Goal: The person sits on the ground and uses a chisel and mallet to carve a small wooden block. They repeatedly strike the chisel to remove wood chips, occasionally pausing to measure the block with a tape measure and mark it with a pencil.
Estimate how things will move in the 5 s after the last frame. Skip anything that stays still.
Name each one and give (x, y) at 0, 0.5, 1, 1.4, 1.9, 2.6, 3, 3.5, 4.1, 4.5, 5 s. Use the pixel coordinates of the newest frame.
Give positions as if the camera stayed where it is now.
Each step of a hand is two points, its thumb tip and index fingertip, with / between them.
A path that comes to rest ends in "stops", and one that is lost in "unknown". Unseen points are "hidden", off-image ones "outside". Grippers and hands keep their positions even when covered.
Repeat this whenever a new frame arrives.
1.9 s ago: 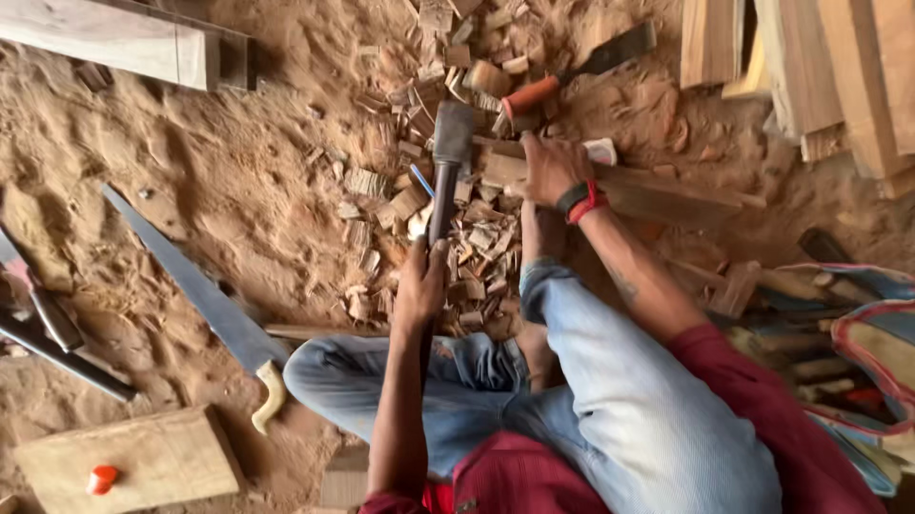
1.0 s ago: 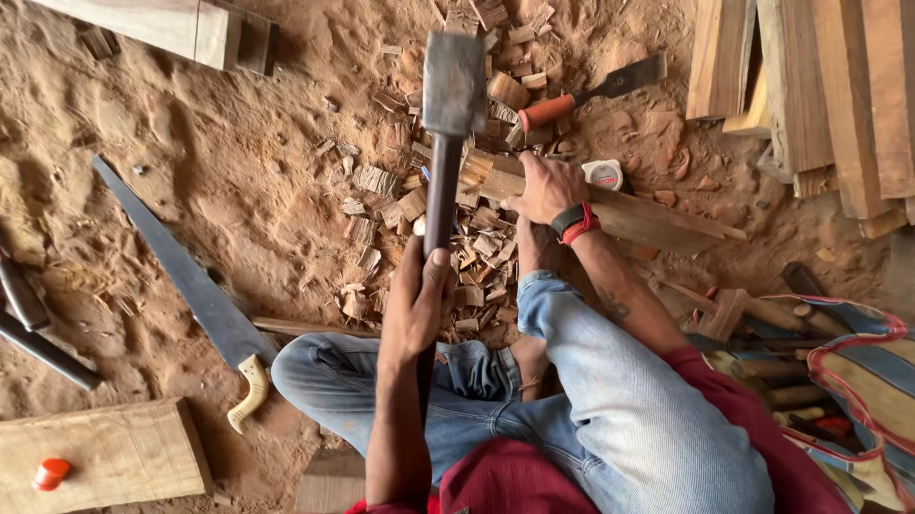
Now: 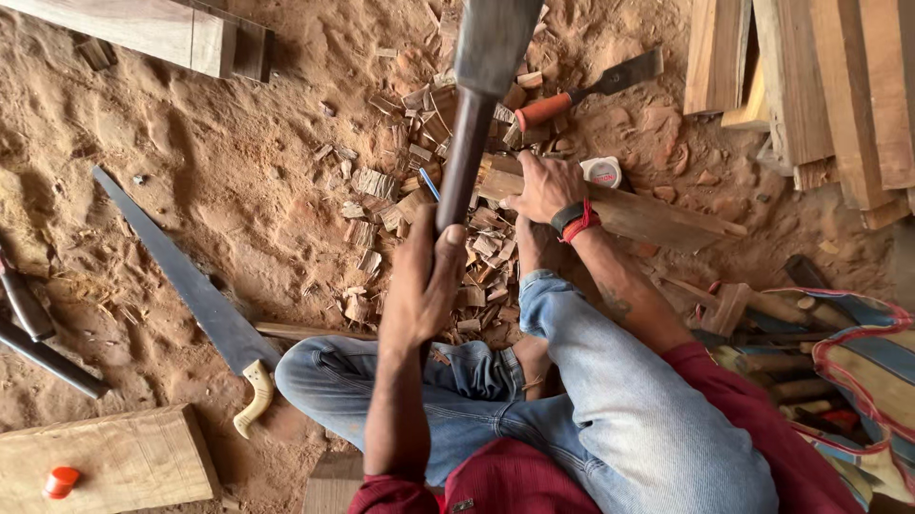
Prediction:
long-handled steel adze: (478, 97) (472, 112) (471, 134) (471, 162) (472, 146) (460, 167) (463, 114) (451, 97) (397, 217) (398, 284) (399, 284)
wooden plank with tenon ends: (602, 208) (601, 208) (603, 209) (603, 210) (601, 211) (599, 213) (601, 212) (601, 211) (592, 213) (589, 222) (591, 222)
left hand: (447, 237)/(456, 235) (445, 235)/(455, 231) (451, 231)/(455, 218) (458, 232)/(470, 238) (453, 237)/(466, 236) (450, 236)/(459, 242) (439, 234)/(454, 224) (424, 232)/(436, 231) (392, 302)/(393, 307) (389, 352)/(369, 356) (392, 347)/(374, 347)
right hand: (511, 200)/(526, 164) (511, 199)/(525, 164) (506, 199)/(521, 158) (512, 200)/(526, 166) (511, 200)/(525, 168) (508, 196)/(519, 162) (510, 200)/(524, 162) (509, 200)/(523, 161) (520, 187)/(518, 148) (486, 211)/(498, 167) (503, 206)/(504, 164)

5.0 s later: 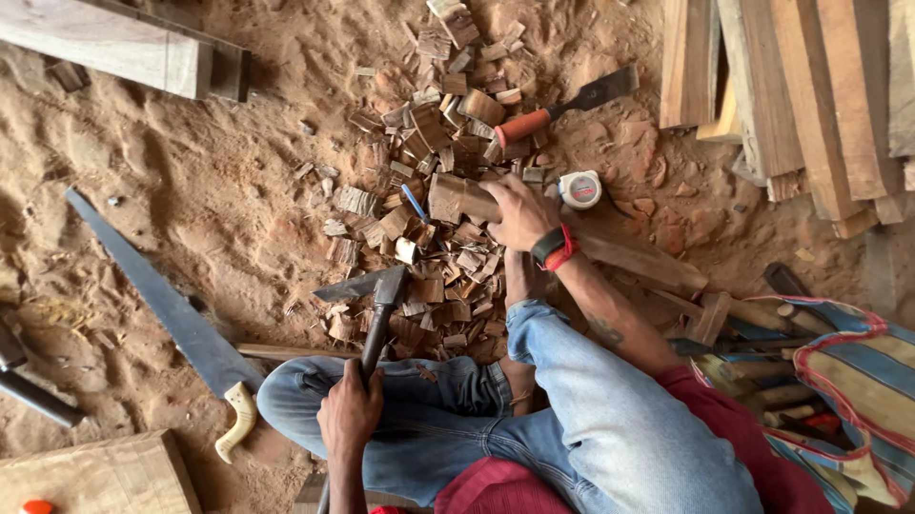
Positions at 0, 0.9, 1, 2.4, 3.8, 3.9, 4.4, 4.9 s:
long-handled steel adze: (385, 306) (363, 320) stops
wooden plank with tenon ends: (576, 238) (548, 218) (548, 219) (546, 233) stops
blue and white tape measure: (580, 188) (580, 188) (580, 188) (475, 278) (450, 278) stops
blue pen: (415, 203) (399, 198) (398, 196) (484, 261) (484, 174) (479, 186) (475, 196) (465, 203)
left hand: (378, 370)/(360, 370) (422, 199)/(401, 200) (425, 199)/(403, 203) (495, 299)/(449, 265) (468, 281)/(429, 258) stops
right hand: (488, 224)/(488, 183) (502, 193)/(512, 174) (503, 194)/(513, 175) (478, 257)/(463, 245) (485, 155)/(481, 173) (471, 183)/(474, 184) (467, 207)/(466, 200) (465, 209)/(461, 204)

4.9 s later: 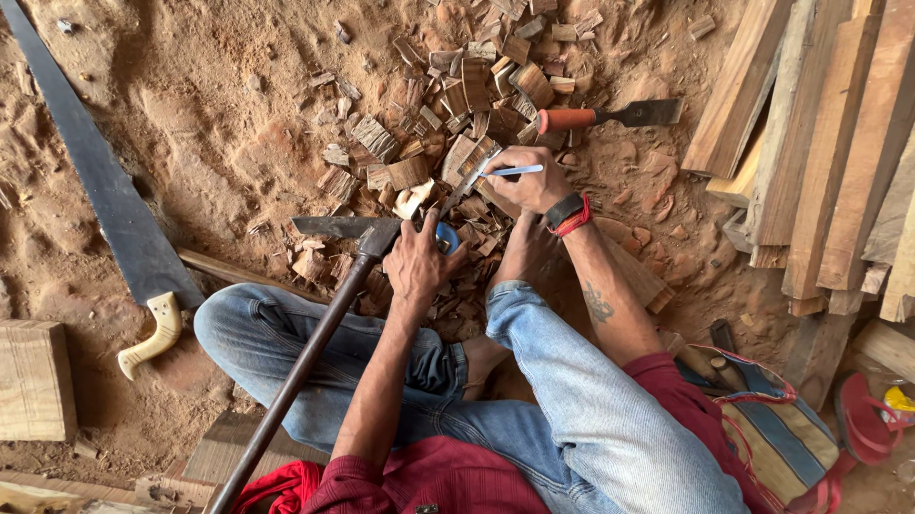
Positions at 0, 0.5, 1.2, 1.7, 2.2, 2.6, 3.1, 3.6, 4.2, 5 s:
wooden plank with tenon ends: (555, 226) (555, 226) (555, 226) (555, 226) (556, 239) (556, 236) (571, 230) stops
blue and white tape measure: (445, 238) (445, 237) (444, 239) (425, 261) (439, 310) stops
blue pen: (513, 171) (511, 172) (513, 172) (470, 226) (461, 277) stops
hand saw with cream handle: (103, 190) (103, 190) (103, 190) (103, 190) (158, 277) (102, 212) (128, 197) (479, 202) (479, 211) (462, 238)
left hand: (466, 249)/(433, 210) (466, 249)/(431, 211) (465, 249)/(431, 212) (451, 267)/(397, 216) (165, 316)/(147, 308) (135, 316)/(118, 315) (228, 328)/(222, 313) (449, 249)/(449, 205) (447, 260)/(441, 221) (412, 324)/(405, 295)
right hand: (493, 176)/(490, 169) (492, 176)/(489, 170) (492, 177)/(489, 172) (473, 254)/(490, 248) (484, 220)/(505, 170) (501, 214)/(514, 149) (493, 192)/(504, 167) (504, 192)/(507, 162) (506, 189)/(495, 168) (513, 181)/(497, 162)

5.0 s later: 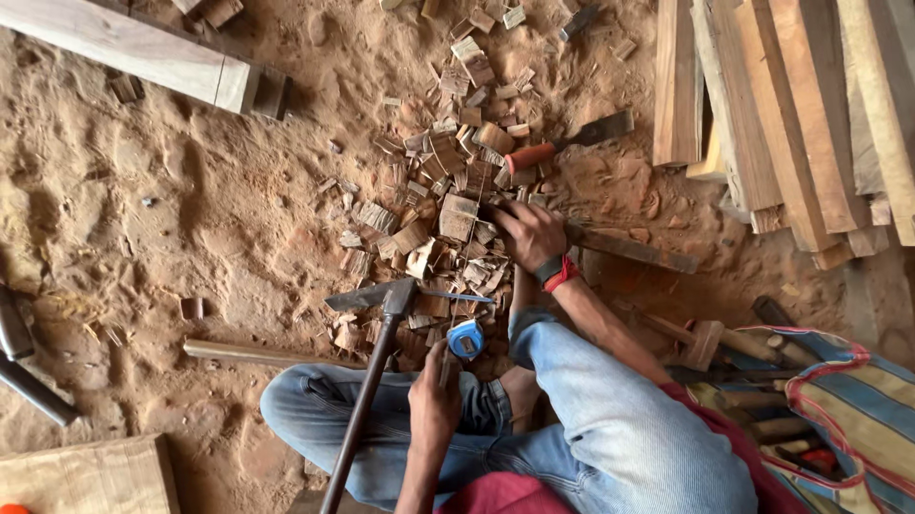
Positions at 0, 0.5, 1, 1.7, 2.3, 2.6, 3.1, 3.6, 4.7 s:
hand saw with cream handle: (463, 268) (464, 265) (471, 226) (460, 261) (456, 276) (478, 194) (469, 223) (466, 237) (462, 253)
left hand: (454, 365)/(441, 339) (456, 352)/(441, 322) (468, 288)/(450, 253) (455, 347)/(438, 316) (450, 362)/(438, 336) (473, 258)/(462, 230) (460, 291)/(451, 262) (458, 308)/(446, 279) (455, 336)/(442, 301)
right hand: (510, 216)/(491, 204) (508, 215)/(494, 203) (501, 219)/(488, 206) (507, 212)/(492, 203) (510, 217)/(508, 189) (518, 205)/(515, 194) (521, 204)/(511, 191) (517, 203)/(511, 190) (512, 212)/(506, 197)

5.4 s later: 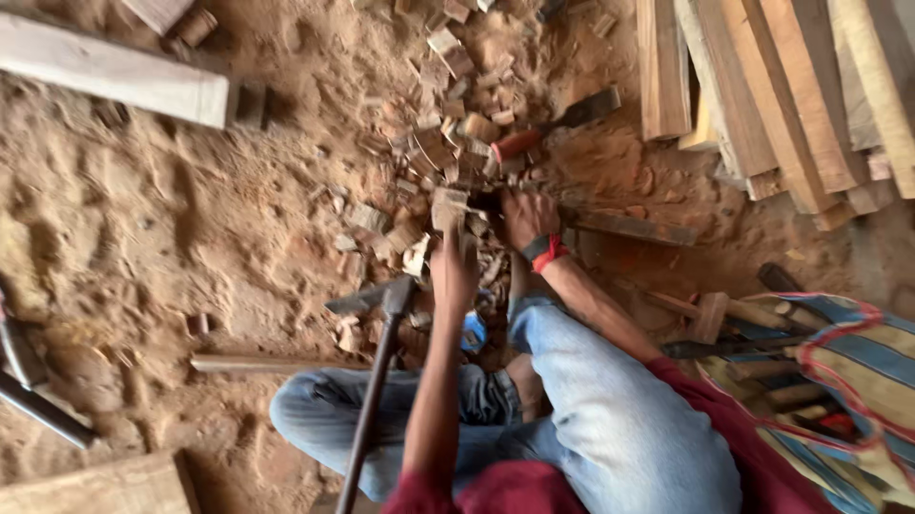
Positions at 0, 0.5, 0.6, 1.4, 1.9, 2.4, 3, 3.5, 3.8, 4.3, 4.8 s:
hand saw with cream handle: (467, 197) (467, 218) (474, 175) (460, 233) (452, 278) (454, 265) (243, 370) (227, 323) (198, 321) (187, 279) (185, 266)
left hand: (470, 245)/(453, 213) (462, 285)/(444, 253) (470, 238)/(450, 213) (460, 304)/(445, 265) (459, 353)/(447, 326) (463, 351)/(448, 323) (367, 438)/(351, 438) (356, 416)/(331, 410) (292, 417)/(271, 392) (300, 371)/(277, 361) (305, 333)/(295, 332)
right hand: (512, 196)/(503, 182) (509, 198)/(505, 192) (507, 197)/(508, 195) (507, 197)/(499, 186) (507, 204)/(505, 191) (509, 196)/(506, 184) (493, 216)/(494, 174) (512, 232)/(496, 169) (520, 232)/(503, 172) (506, 239)/(489, 175) (533, 145)/(518, 138)

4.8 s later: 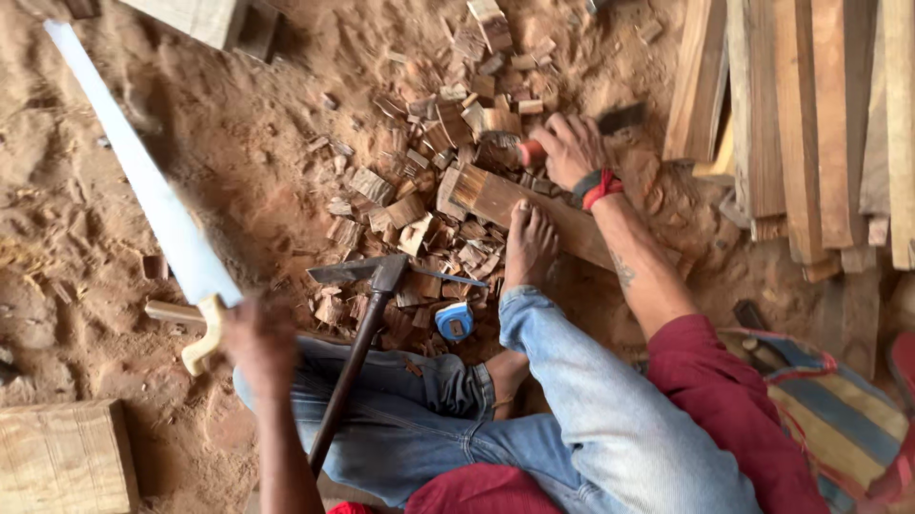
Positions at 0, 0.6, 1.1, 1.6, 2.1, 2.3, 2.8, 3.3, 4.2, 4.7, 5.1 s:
long-handled steel adze: (380, 293) (382, 293) (381, 293) (357, 283) (430, 197) (400, 210) (318, 259) (302, 295) (295, 335) (305, 357) (309, 363)
hand saw with cream handle: (162, 210) (178, 218) stops
orange-handled chisel: (583, 131) (493, 156) (502, 169) (483, 168) (489, 181) (456, 250) (493, 152) (507, 155) (526, 146) (514, 159) (495, 151)
left hand: (277, 297)/(265, 294) (392, 322)/(371, 305) (396, 314)/(386, 308) (387, 311)/(354, 282) (426, 211)/(410, 185) (413, 212)/(393, 192) (386, 232)/(380, 242) (374, 247)/(365, 264) (369, 270)/(347, 278) (383, 277)/(352, 278) (386, 279)/(358, 287)
right hand: (549, 142)/(537, 133) (492, 128)/(501, 136) (487, 162)/(494, 166) (441, 160)/(458, 164) (441, 186)/(451, 175) (421, 245)/(437, 238) (463, 130)/(474, 142) (488, 119)/(494, 126) (507, 119)/(513, 133) (494, 132)/(506, 146) (465, 128)/(474, 140)

